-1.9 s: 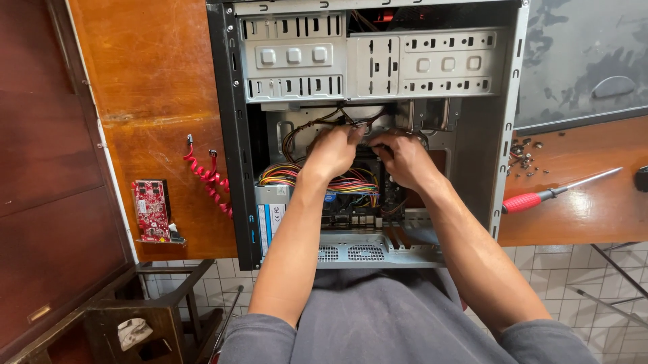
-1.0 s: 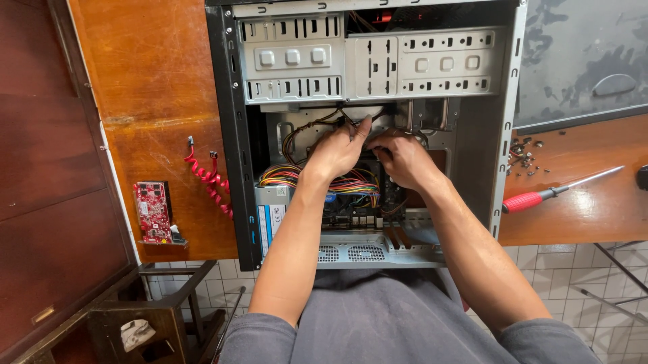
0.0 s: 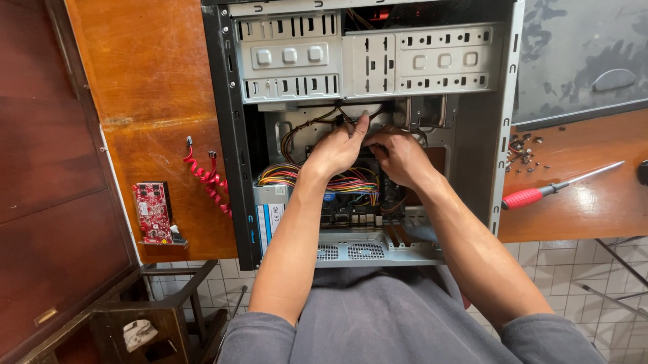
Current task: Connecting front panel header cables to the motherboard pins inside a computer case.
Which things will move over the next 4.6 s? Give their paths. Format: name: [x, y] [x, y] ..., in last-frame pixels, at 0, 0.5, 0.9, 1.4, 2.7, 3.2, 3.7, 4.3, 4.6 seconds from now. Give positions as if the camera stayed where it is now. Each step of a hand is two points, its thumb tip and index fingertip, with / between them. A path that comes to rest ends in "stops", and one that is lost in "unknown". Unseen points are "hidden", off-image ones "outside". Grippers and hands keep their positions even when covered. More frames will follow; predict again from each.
right hand: [372, 151]/[366, 148] [371, 151]/[365, 147] [371, 154]/[371, 150] [368, 156]/[374, 171] [366, 149]/[377, 160] [364, 149]/[375, 159] [367, 150]/[378, 160] [369, 149]/[382, 163] [372, 150]/[384, 159]

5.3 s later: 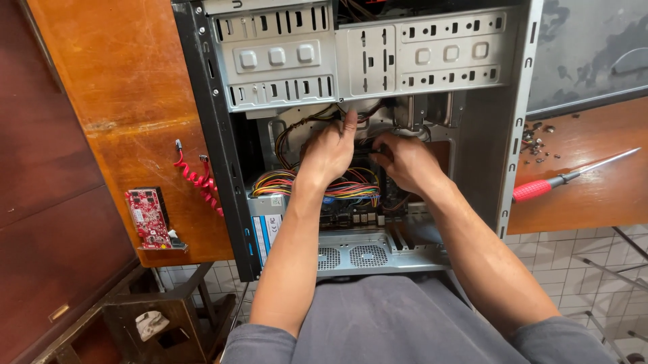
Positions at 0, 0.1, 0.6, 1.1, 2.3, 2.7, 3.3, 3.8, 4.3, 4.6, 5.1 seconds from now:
left hand: [355, 110]/[350, 144] [352, 113]/[350, 145] [353, 130]/[357, 144] [354, 147]/[358, 143] [360, 115]/[351, 144] [363, 114]/[353, 146] [356, 109]/[353, 143] stops
right hand: [375, 157]/[373, 146] [376, 156]/[374, 143] [376, 153]/[378, 145] [375, 147]/[376, 140] [368, 149]/[366, 145] stops

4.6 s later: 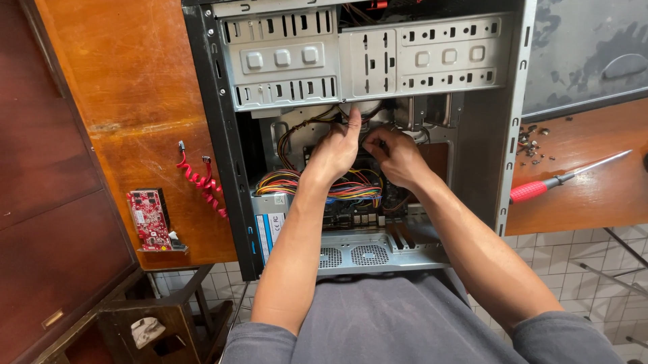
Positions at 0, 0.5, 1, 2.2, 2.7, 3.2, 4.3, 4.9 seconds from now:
bundle of thin front panel wires: [363, 134] [364, 134] [365, 140] [371, 144] [372, 144] [368, 148] [363, 133] [362, 134]
left hand: [356, 106]/[351, 143] [356, 108]/[355, 146] [357, 109]/[351, 139] [368, 129]/[358, 152] [372, 129]/[358, 149] [359, 118]/[349, 139] [358, 146]/[359, 144] [356, 146]/[357, 142]
right hand: [366, 145]/[364, 142] [365, 148]/[365, 143] [372, 157]/[390, 172] [370, 149]/[386, 164] [364, 148]/[380, 163] [378, 158]/[389, 174] [539, 198]/[512, 229] [512, 197]/[495, 220]

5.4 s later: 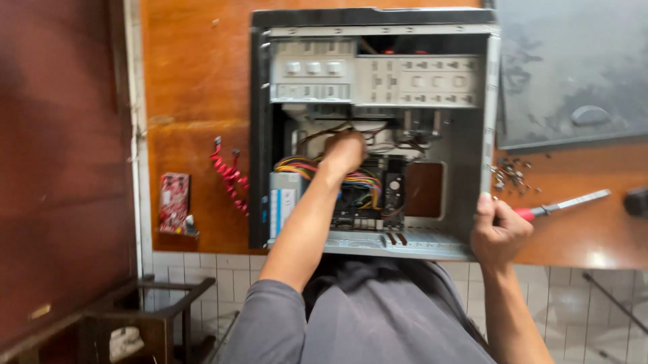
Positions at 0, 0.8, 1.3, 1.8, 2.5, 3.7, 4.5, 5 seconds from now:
bundle of thin front panel wires: [367, 140] [382, 143] [382, 145] [385, 144] [394, 138] stops
small dark connector piece: hidden [522, 186] [526, 175] [531, 160] [419, 164] [415, 164] hidden hidden
left hand: [365, 155]/[363, 152] [379, 149]/[373, 144] [379, 148]/[373, 140] [384, 141]/[373, 140] [415, 165]/[412, 177] [413, 172]/[414, 169] [390, 143]/[380, 141] [390, 141]/[381, 139]
right hand: [489, 196]/[481, 219] [516, 194]/[530, 186] [501, 180]/[504, 179] [529, 169]/[533, 164] [427, 168]/[422, 164] [420, 166]/[411, 165] [424, 179]/[418, 172] [423, 183]/[417, 173]

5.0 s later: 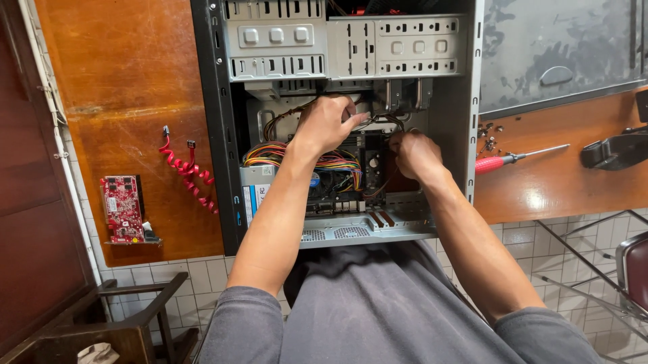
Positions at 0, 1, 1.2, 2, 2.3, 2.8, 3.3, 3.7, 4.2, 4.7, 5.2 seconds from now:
right hand: [398, 158]/[391, 148] [387, 152]/[386, 152] [387, 151]/[386, 150] [385, 151]/[385, 151] [386, 151]/[385, 149] [389, 153]/[385, 151] [393, 153]/[389, 151] stops

